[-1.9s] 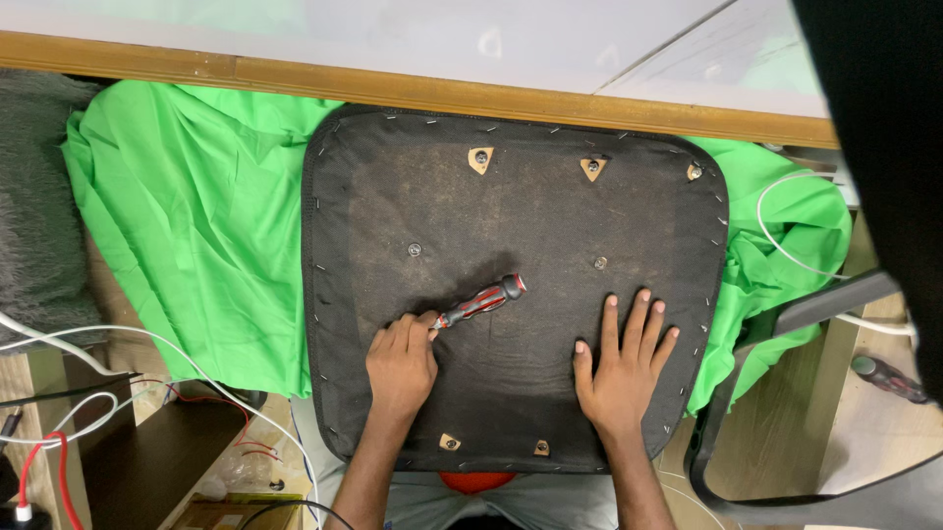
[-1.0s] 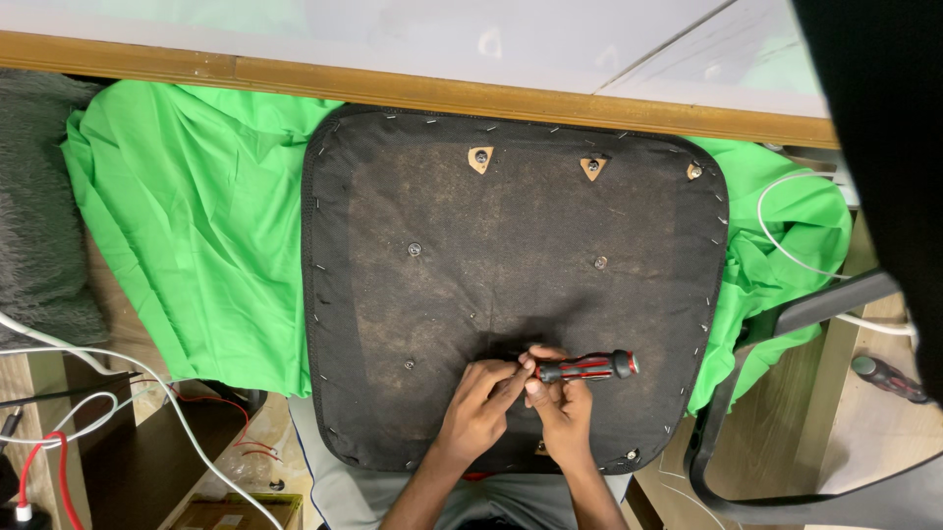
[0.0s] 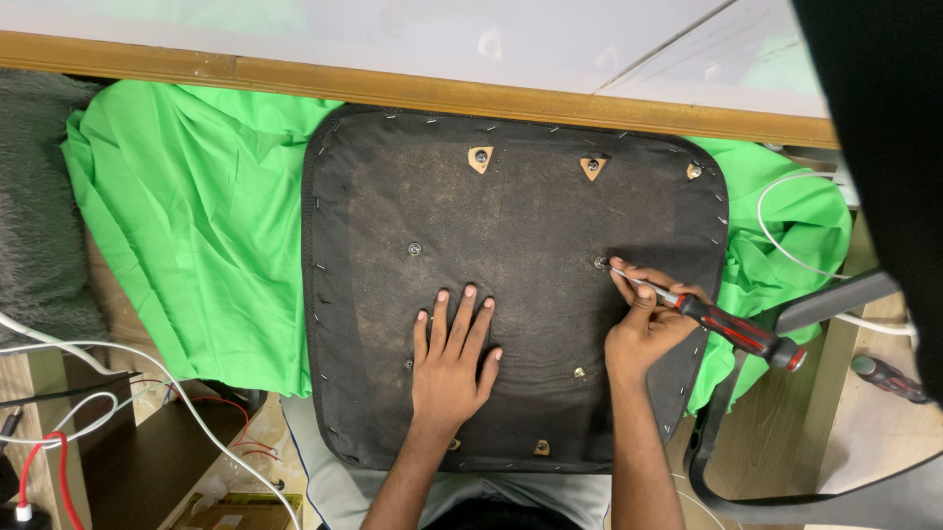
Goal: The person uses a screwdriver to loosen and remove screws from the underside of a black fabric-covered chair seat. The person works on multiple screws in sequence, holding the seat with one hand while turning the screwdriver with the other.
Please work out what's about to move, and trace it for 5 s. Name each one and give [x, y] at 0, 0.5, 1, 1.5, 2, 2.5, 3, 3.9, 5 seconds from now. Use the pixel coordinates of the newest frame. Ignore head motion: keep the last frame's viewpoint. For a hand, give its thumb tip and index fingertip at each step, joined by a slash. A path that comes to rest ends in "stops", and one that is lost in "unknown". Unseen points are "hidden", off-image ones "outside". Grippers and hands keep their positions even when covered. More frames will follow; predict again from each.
red and black screwdriver: [722, 322] [708, 280] [690, 285] [648, 271] [672, 289] [684, 300] [703, 298] [693, 305] [675, 300]
left hand: [497, 348]/[486, 303] [496, 348]/[485, 304] [498, 349]/[485, 305] [497, 348]/[485, 305] [506, 362]/[487, 306] [506, 369]/[487, 313] [503, 375]/[485, 321] [493, 370]/[481, 324] [495, 366]/[480, 317]
right hand: [645, 280]/[676, 282] [622, 264]/[620, 262] [609, 261]/[619, 261] [608, 263]/[610, 256] [604, 261]/[613, 256] [607, 263]/[611, 262] [618, 266]/[620, 262] [610, 265]/[616, 263] [606, 265]/[608, 263]

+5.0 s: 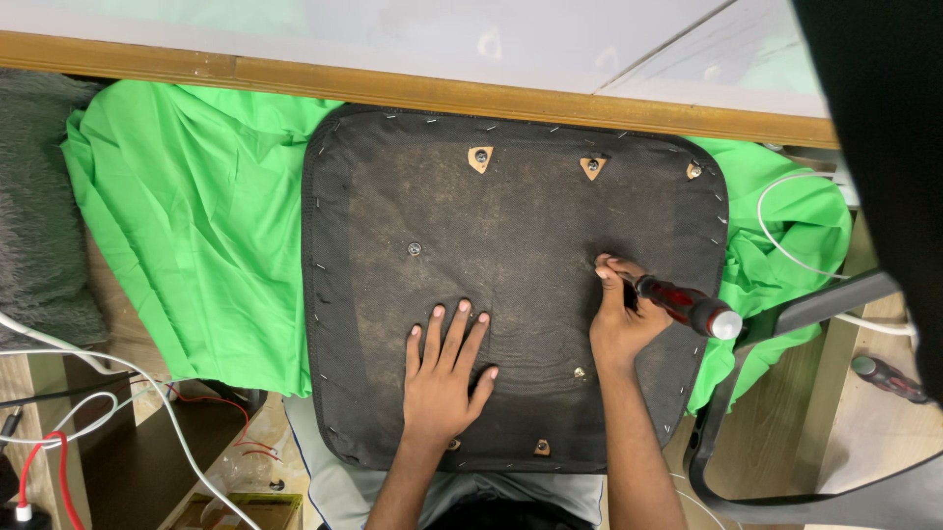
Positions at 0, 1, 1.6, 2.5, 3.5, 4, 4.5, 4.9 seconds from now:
red and black screwdriver: [675, 300] [698, 292] [661, 296] [685, 270] [704, 280] [696, 293] [684, 292] [676, 292]
left hand: [494, 366]/[479, 318] [464, 320]/[419, 264] [464, 318]/[421, 262] [463, 311]/[423, 259] stops
right hand: [605, 265]/[608, 263] [620, 265]/[615, 259] [605, 264]/[609, 261] [614, 264]/[617, 257] [617, 265]/[627, 253] [613, 265]/[620, 261] [611, 263]/[615, 262] [610, 265]/[608, 261]

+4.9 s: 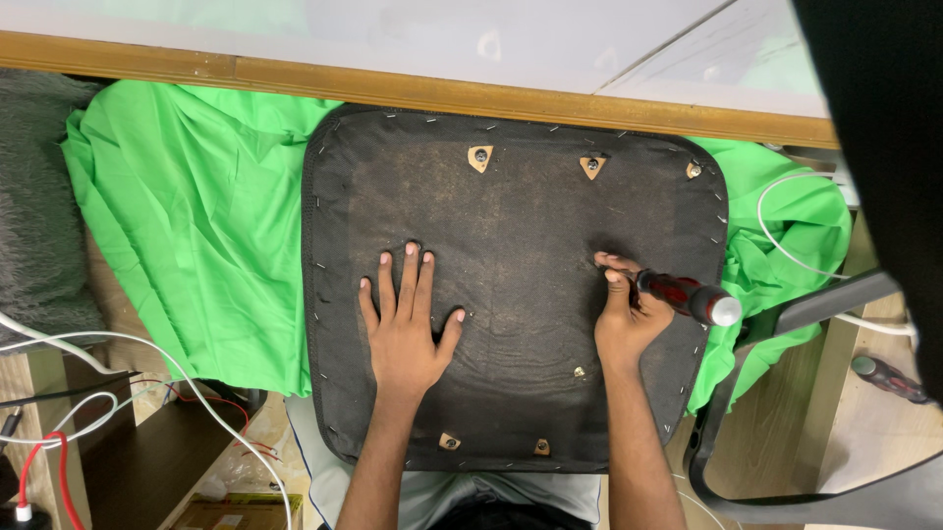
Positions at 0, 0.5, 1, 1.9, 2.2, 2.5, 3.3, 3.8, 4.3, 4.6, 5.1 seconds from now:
red and black screwdriver: [676, 291] [656, 281] [700, 276] [667, 287] [654, 297] [696, 274] [704, 314] [685, 298] [681, 290] [677, 295] [696, 289]

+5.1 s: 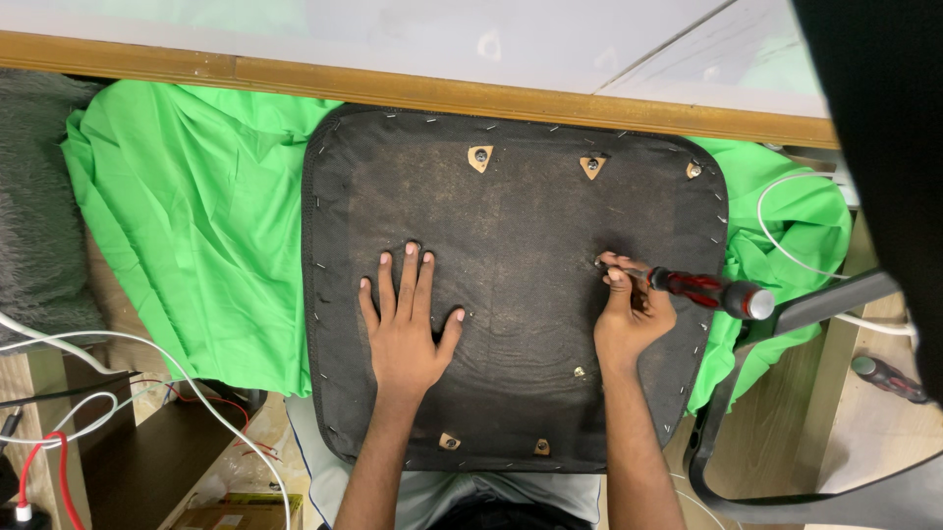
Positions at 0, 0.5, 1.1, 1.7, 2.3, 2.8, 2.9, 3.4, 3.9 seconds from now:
red and black screwdriver: [695, 289] [680, 293] [670, 277] [695, 292] [682, 291] [692, 293] [679, 293] [683, 299] [687, 288]

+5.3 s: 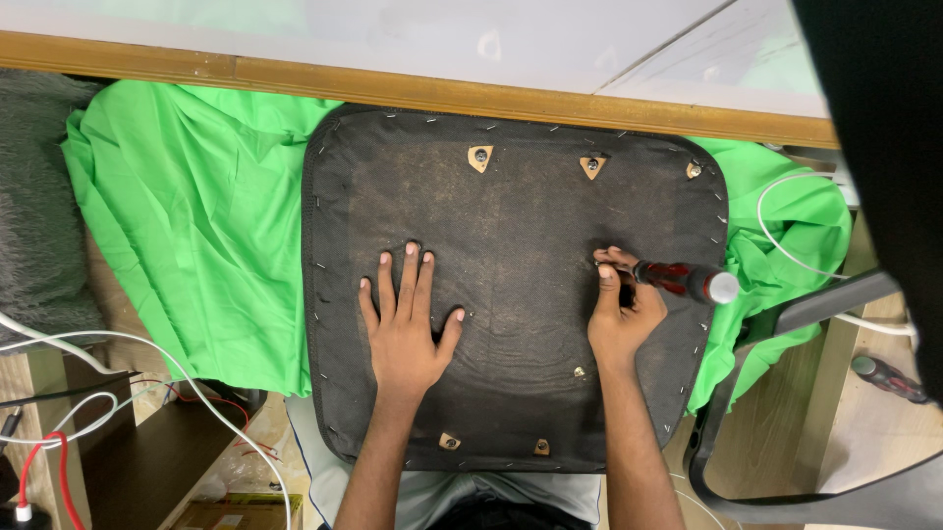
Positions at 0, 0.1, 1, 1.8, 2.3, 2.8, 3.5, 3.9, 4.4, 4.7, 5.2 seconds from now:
red and black screwdriver: [673, 278] [678, 267] [704, 288] [690, 293] [677, 286] [677, 286] [693, 274] [686, 269] [671, 269] [692, 266] [687, 287]

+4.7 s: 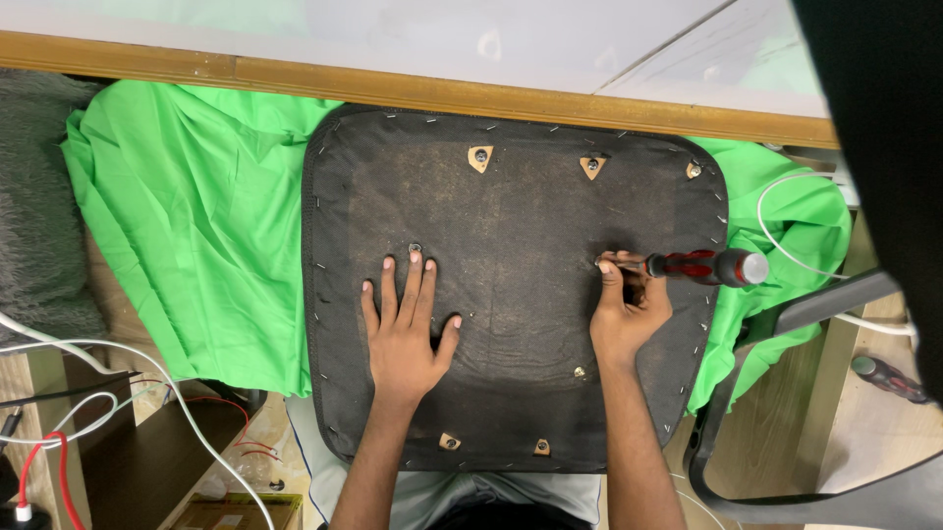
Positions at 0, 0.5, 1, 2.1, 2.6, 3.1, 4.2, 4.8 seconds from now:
red and black screwdriver: [691, 266] [686, 287] [691, 271] [713, 276] [721, 298] [714, 310] [572, 350] [556, 355]
left hand: [454, 318]/[427, 266] [450, 319]/[435, 272] [450, 316]/[435, 270] [450, 314]/[434, 269] [450, 314]/[434, 269] [450, 314]/[434, 269] [480, 345]/[487, 305] [494, 355]/[500, 315]
right hand: [606, 259]/[619, 256] [608, 262]/[608, 257] [611, 260]/[614, 252] [614, 261]/[622, 260] [621, 266]/[628, 265] [621, 268]/[627, 266] [535, 317]/[533, 317] [519, 317]/[522, 316]

